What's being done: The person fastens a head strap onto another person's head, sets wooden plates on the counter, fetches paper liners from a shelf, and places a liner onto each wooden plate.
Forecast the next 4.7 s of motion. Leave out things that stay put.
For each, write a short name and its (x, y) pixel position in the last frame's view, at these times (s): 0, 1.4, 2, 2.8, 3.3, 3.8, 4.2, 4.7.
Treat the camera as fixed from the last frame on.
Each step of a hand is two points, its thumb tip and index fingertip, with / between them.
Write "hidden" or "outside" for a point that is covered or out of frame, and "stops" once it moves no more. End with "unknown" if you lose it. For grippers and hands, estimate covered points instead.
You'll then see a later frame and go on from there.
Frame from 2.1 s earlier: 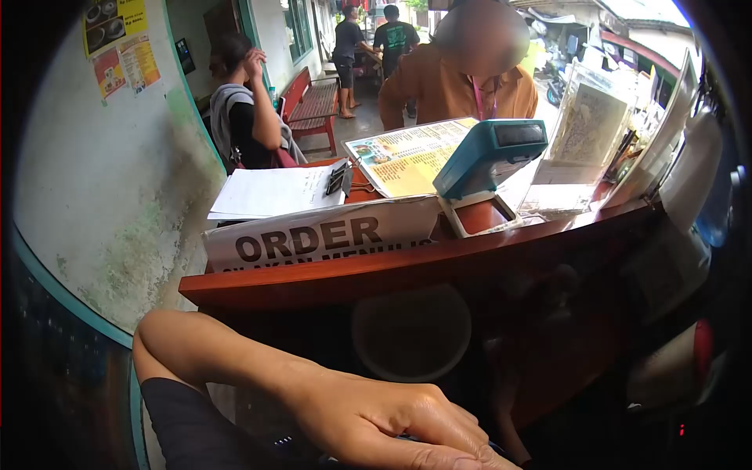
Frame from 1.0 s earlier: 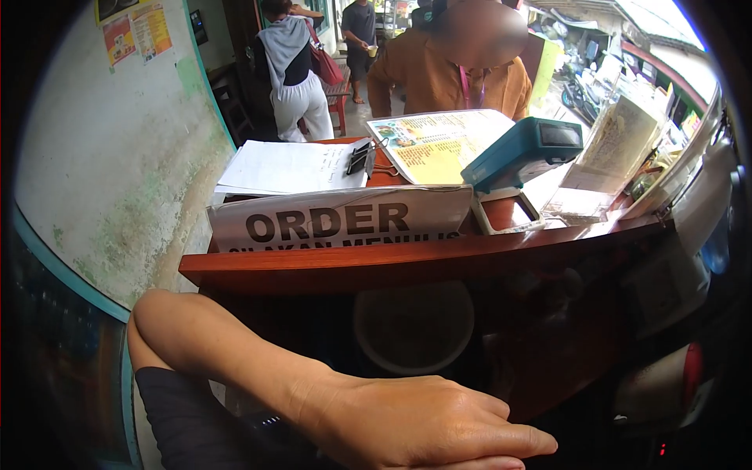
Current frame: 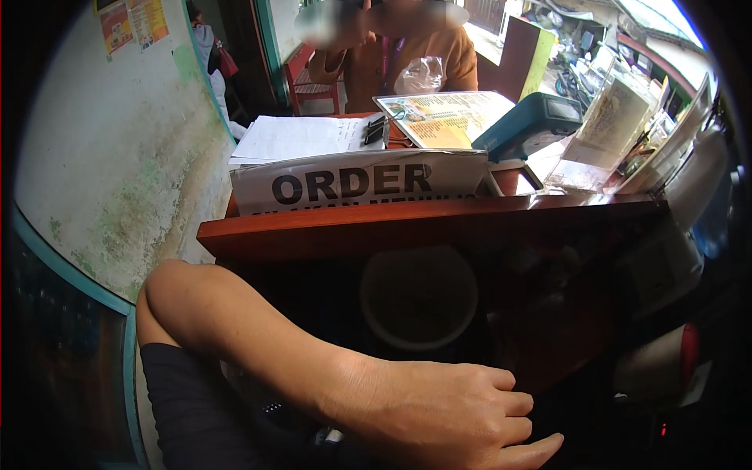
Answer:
left hand: (475, 456)/(500, 436) outside outside outside outside outside unknown

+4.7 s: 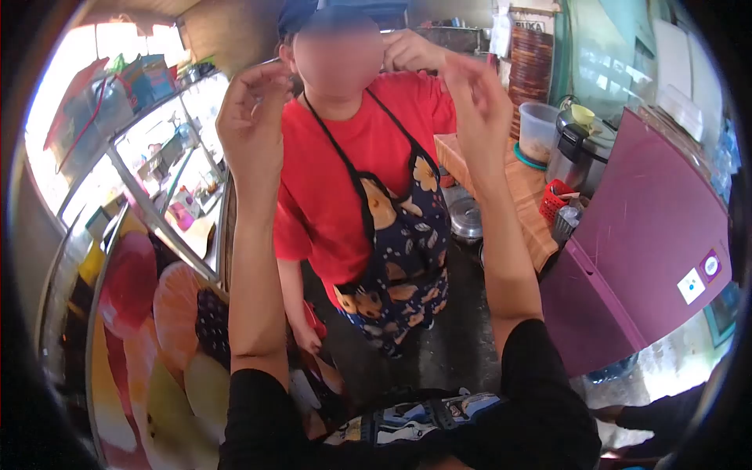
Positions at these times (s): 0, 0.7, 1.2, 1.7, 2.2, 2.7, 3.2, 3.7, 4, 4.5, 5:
black plastic device cover: hidden (343, 29) (349, 28) (358, 27) (367, 25) (350, 60) (200, 210) (301, 181) (399, 182) (333, 148) (175, 108)
left hand: (282, 81)/(282, 70) (329, 44)/(302, 22) (353, 37)/(345, 10) (368, 14)/(357, 4) (376, 7)/outside (323, 21)/outside (148, 281)/(141, 250) (200, 99)/(205, 69) (380, 16)/outside (224, 95)/(214, 76) (211, 286)/(206, 277)
right hand: (451, 78)/(452, 63) (367, 41)/(390, 12) (359, 44)/(383, 17) (356, 42)/(392, 17) (360, 41)/(397, 20) (349, 88)/(390, 57) (229, 233)/(231, 207) (304, 215)/(323, 195) (393, 216)/(416, 204) (328, 179)/(345, 161) (182, 121)/(188, 111)

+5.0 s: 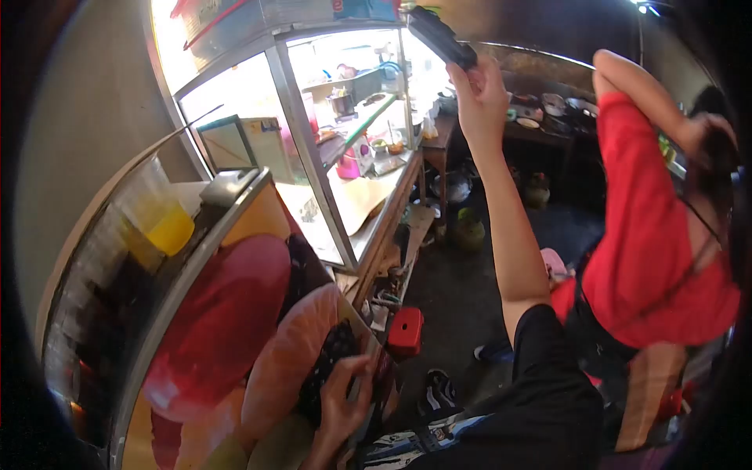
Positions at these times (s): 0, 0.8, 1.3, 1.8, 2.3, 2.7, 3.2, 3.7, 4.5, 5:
black plastic device cover: (442, 38) (339, 9) hidden hidden hidden hidden hidden hidden hidden hidden
left hand: (367, 375)/(366, 360) (406, 283)/(401, 274) (441, 284)/(445, 275) (579, 282)/(600, 273) unknown
right hand: (449, 69)/(463, 59) (339, 7)/(335, 1) (428, 115)/(431, 110) (632, 311)/(632, 298) unknown

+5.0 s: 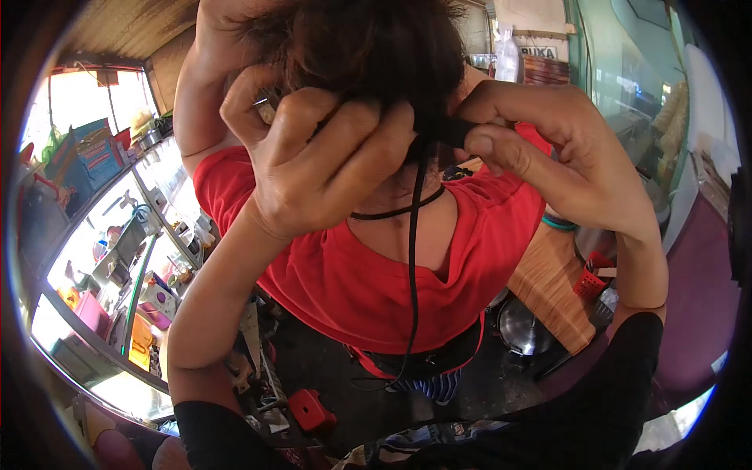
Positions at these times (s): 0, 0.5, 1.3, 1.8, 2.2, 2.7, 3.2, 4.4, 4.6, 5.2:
left hand: (386, 136)/(387, 122) (376, 140)/(370, 126) (433, 117)/(444, 120) (385, 117)/(396, 112) (347, 128)/(358, 126) (301, 227)/(299, 226) (388, 191)/(394, 171) (486, 387)/(512, 381) (466, 436)/(490, 429) outside
right hand: (486, 144)/(482, 146) (506, 145)/(490, 137) (535, 120)/(510, 147) (544, 98)/(525, 122) (622, 86)/(608, 94) (472, 154)/(478, 118) (478, 120)/(474, 117) (588, 319)/(588, 311) (556, 380)/(555, 371) outside

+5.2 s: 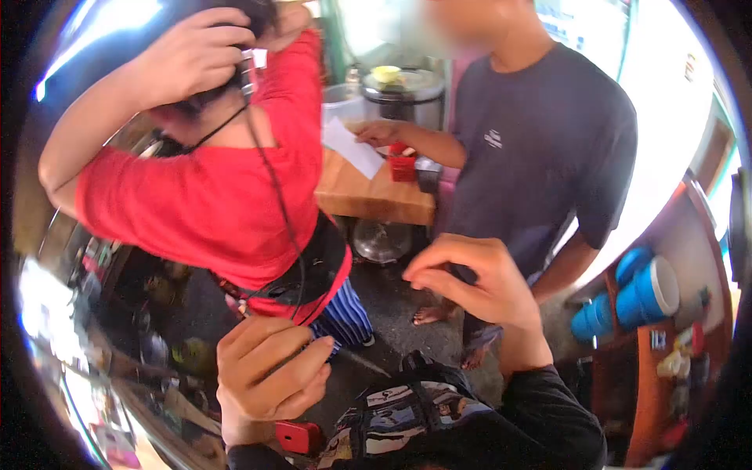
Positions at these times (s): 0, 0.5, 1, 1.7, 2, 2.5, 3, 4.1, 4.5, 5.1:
left hand: (321, 353)/(321, 337) (469, 358)/(474, 333) (547, 281)/(563, 260) (422, 313)/(436, 297) (359, 339)/(365, 322) (274, 371)/(264, 354) (246, 380)/(234, 363) outside outside (252, 462)/outside
right hand: (419, 278)/(414, 270) (574, 243)/(572, 235) (596, 159)/(587, 156) (548, 200)/(543, 197) (524, 196)/(518, 196) (425, 207)/(419, 206) (403, 211)/(396, 210) unknown

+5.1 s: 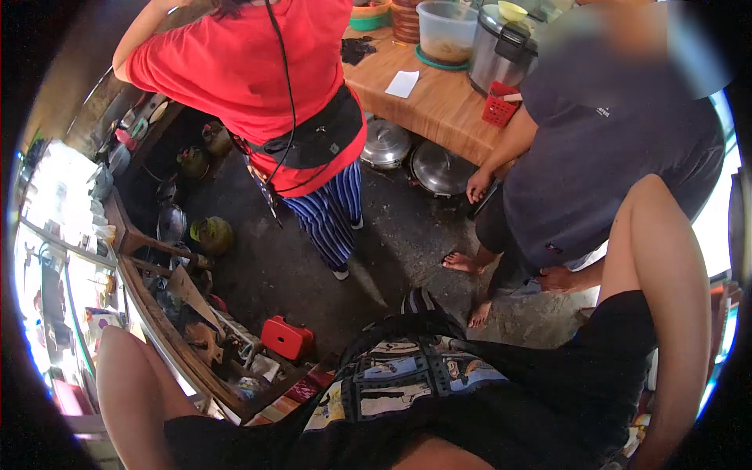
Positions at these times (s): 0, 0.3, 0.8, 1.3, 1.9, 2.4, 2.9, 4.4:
white paper order slip: (402, 83) (402, 83) (402, 83) (402, 83) (402, 83) (402, 83) (403, 80) (317, 62)

